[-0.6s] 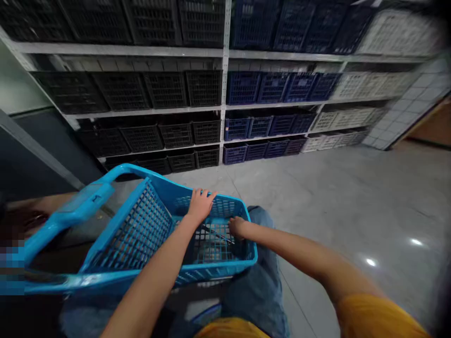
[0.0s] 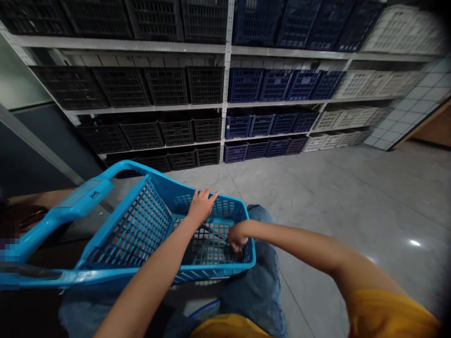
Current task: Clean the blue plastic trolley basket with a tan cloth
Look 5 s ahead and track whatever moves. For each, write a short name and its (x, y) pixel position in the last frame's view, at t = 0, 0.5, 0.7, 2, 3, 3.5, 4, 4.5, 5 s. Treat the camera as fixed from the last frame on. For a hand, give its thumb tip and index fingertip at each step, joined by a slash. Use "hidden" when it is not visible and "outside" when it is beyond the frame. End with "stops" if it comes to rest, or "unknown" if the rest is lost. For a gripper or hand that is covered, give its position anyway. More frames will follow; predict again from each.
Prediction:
right hand: (243, 246)/(239, 245) (240, 230)/(238, 230) (243, 244)/(241, 245) (248, 253)/(248, 254) unknown

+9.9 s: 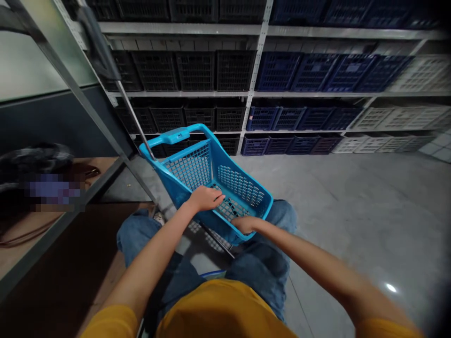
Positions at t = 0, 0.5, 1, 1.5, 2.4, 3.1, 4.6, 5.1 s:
blue plastic trolley basket: (212, 186) (217, 189) (207, 202) (210, 201) (212, 210) (215, 211) stops
tan cloth: (224, 229) (196, 231) (189, 223) (186, 158) (185, 164) (188, 184) (186, 174) (186, 180)
left hand: (223, 197)/(216, 200) (204, 187)/(205, 182) (179, 181)/(181, 174) (181, 187)/(183, 178) (177, 190)/(182, 187) stops

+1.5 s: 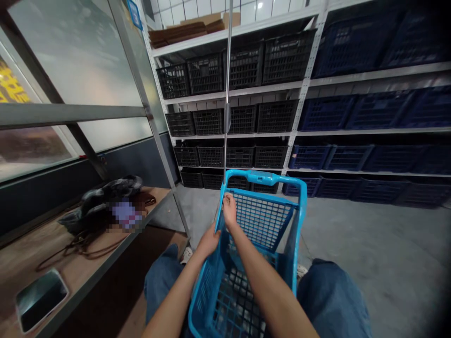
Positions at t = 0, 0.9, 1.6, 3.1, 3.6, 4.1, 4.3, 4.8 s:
blue plastic trolley basket: (250, 255) (253, 270) (257, 272) (258, 267) (259, 269) stops
tan cloth: (227, 198) (225, 204) (226, 226) (225, 215) (224, 221) (224, 215) (224, 213) (224, 223)
left hand: (220, 230)/(222, 219) (217, 234)/(220, 230) stops
right hand: (223, 198)/(223, 196) (224, 211)/(222, 205) (224, 225)/(222, 221) (225, 220)/(223, 214) (223, 225)/(222, 219) unknown

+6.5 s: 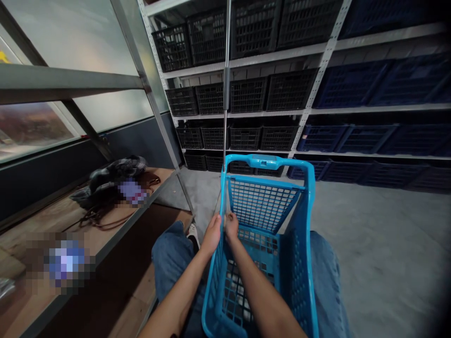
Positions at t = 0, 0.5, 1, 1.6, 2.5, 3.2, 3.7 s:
tan cloth: (228, 216) (227, 216) (228, 195) (228, 189) (230, 229) (230, 204) (230, 202)
left hand: (218, 215)/(223, 212) (219, 215)/(223, 211) (219, 214)/(223, 210) (219, 209)/(223, 208) (225, 207)/(228, 207) stops
right hand: (225, 213)/(225, 214) (228, 224)/(227, 210) (226, 201)/(228, 196) (226, 192)/(227, 190) (228, 226)/(228, 221) (229, 203)/(230, 202) (229, 205)/(230, 202)

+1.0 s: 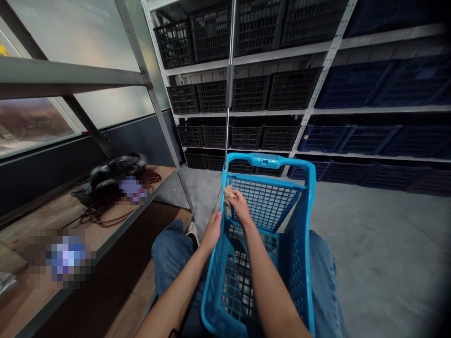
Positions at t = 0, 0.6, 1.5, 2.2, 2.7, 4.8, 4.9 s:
tan cloth: (228, 194) (229, 188) (230, 228) (230, 202) (231, 200) (232, 192) (230, 200)
left hand: (219, 213)/(224, 209) (220, 208)/(224, 206) (225, 205)/(229, 205) stops
right hand: (227, 200)/(229, 195) (227, 191)/(228, 188) (228, 225)/(228, 220) (229, 202)/(230, 201) (229, 204)/(230, 201) (230, 198)/(229, 196) (229, 206)/(229, 206)

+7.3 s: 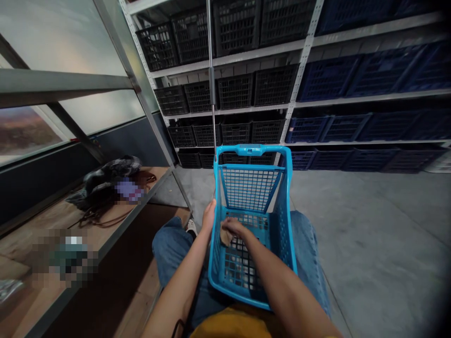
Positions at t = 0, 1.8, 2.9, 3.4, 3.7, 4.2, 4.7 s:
blue plastic trolley basket: (252, 223) (252, 221) (252, 219) (249, 209) (249, 210) (249, 210) (253, 211)
tan cloth: (225, 236) (224, 246) (224, 238) (233, 248) (227, 229) (227, 238) (229, 239)
left hand: (215, 199)/(220, 201) (215, 198)/(220, 201) (217, 198)/(223, 200) (217, 195)/(219, 194) (215, 191)/(217, 193) (215, 185)/(217, 187) (218, 185)/(221, 188)
right hand: (220, 223)/(224, 221) (214, 221)/(215, 222) (223, 229)/(223, 227) (230, 243)/(230, 237) (225, 224)/(226, 221) (225, 230)/(226, 226) (224, 237)/(226, 232)

